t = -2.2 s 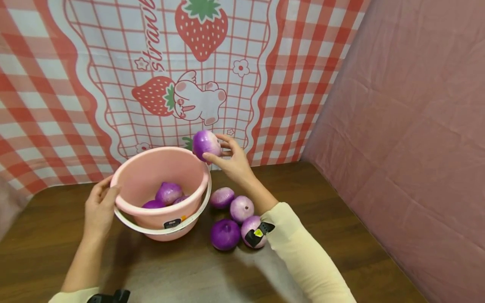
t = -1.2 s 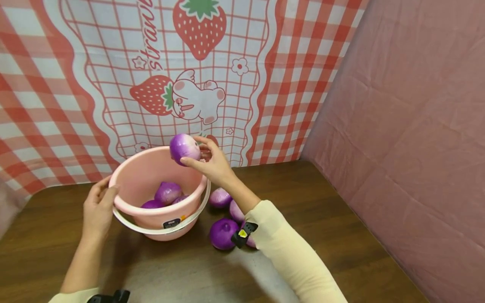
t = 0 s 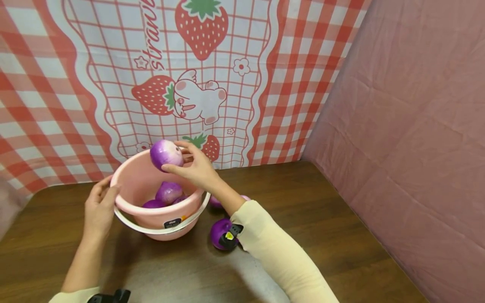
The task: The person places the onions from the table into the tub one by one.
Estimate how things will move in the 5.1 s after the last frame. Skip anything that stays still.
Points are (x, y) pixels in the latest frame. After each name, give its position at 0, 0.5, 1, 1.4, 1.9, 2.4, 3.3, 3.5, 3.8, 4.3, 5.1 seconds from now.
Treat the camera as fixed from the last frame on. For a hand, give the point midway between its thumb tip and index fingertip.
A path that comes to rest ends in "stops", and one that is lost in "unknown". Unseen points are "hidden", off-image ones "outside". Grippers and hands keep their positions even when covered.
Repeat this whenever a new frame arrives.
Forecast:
purple and white onion: (166, 156) (162, 155) (160, 156) (156, 170) (182, 184) stops
right hand: (175, 155) (171, 155) (167, 155) (168, 155) (172, 153) (186, 150) (219, 155) (224, 157) (230, 162) (239, 172) (243, 193)

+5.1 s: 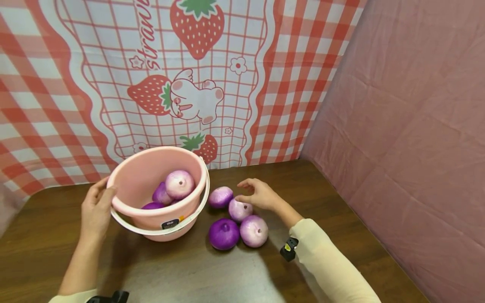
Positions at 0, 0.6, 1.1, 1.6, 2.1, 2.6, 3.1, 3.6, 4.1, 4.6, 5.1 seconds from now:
pale purple onion: (240, 209) (240, 208) (241, 208) (242, 207) (244, 201) (245, 194) (246, 189) (245, 182) (245, 174) (242, 170) (235, 167)
right hand: (242, 192) (243, 199) (243, 202) (243, 200) (247, 193) (249, 186) (249, 180) (248, 172) (246, 164) (243, 159) (237, 155)

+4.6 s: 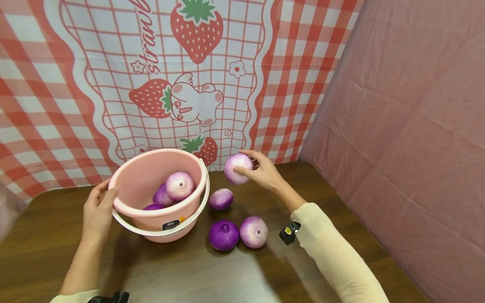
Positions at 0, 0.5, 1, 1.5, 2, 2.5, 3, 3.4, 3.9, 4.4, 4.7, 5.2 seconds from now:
pale purple onion: (239, 168) (233, 165) (227, 163) (221, 161) (216, 158) (211, 157) (206, 158) (200, 160) (192, 162) (184, 163) (178, 165) (170, 167)
right hand: (242, 160) (236, 157) (230, 154) (226, 152) (220, 148) (214, 148) (209, 149) (204, 151) (196, 153) (186, 153) (182, 155) (173, 159)

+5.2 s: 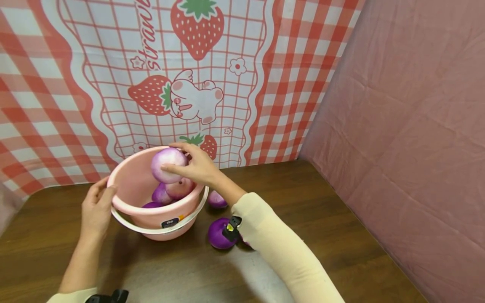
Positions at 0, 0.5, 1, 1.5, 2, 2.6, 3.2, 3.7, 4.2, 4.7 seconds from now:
pale purple onion: (169, 165) (164, 165) (158, 167) (155, 169) (146, 182) (147, 190) stops
right hand: (173, 156) (168, 156) (162, 158) (158, 160) (150, 164) (156, 163) (170, 157) (183, 153) (195, 154) (203, 155)

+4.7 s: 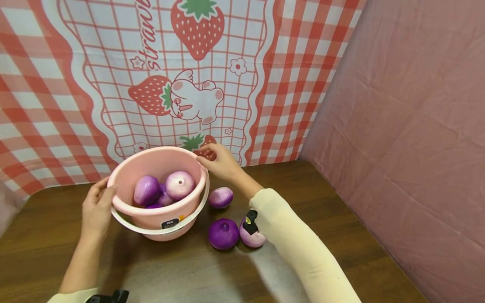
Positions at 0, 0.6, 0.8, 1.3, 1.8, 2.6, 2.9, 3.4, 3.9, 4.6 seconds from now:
flat purple and white onion: (221, 198) (221, 198) (221, 198) (221, 198) (221, 198) (221, 198) (220, 198) (220, 199) (223, 190) (227, 178)
right hand: (203, 155) (211, 159) (213, 162) (218, 168) (222, 178) (223, 188) (223, 192) (224, 193) (227, 185) (234, 174)

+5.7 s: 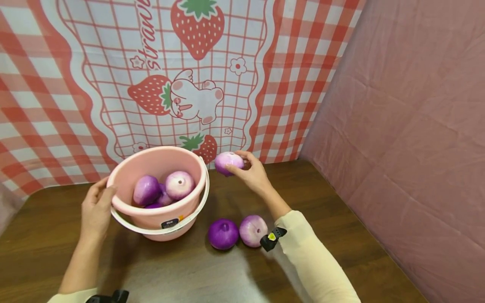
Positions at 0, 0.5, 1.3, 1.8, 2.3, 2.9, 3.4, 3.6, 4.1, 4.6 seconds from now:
flat purple and white onion: (229, 163) (223, 156) (213, 151) (206, 148) (197, 148) (186, 151) (177, 153) (175, 154) (165, 157) (161, 159)
right hand: (236, 159) (230, 153) (220, 146) (213, 144) (204, 144) (192, 146) (183, 148) (181, 149) (171, 152) (165, 153)

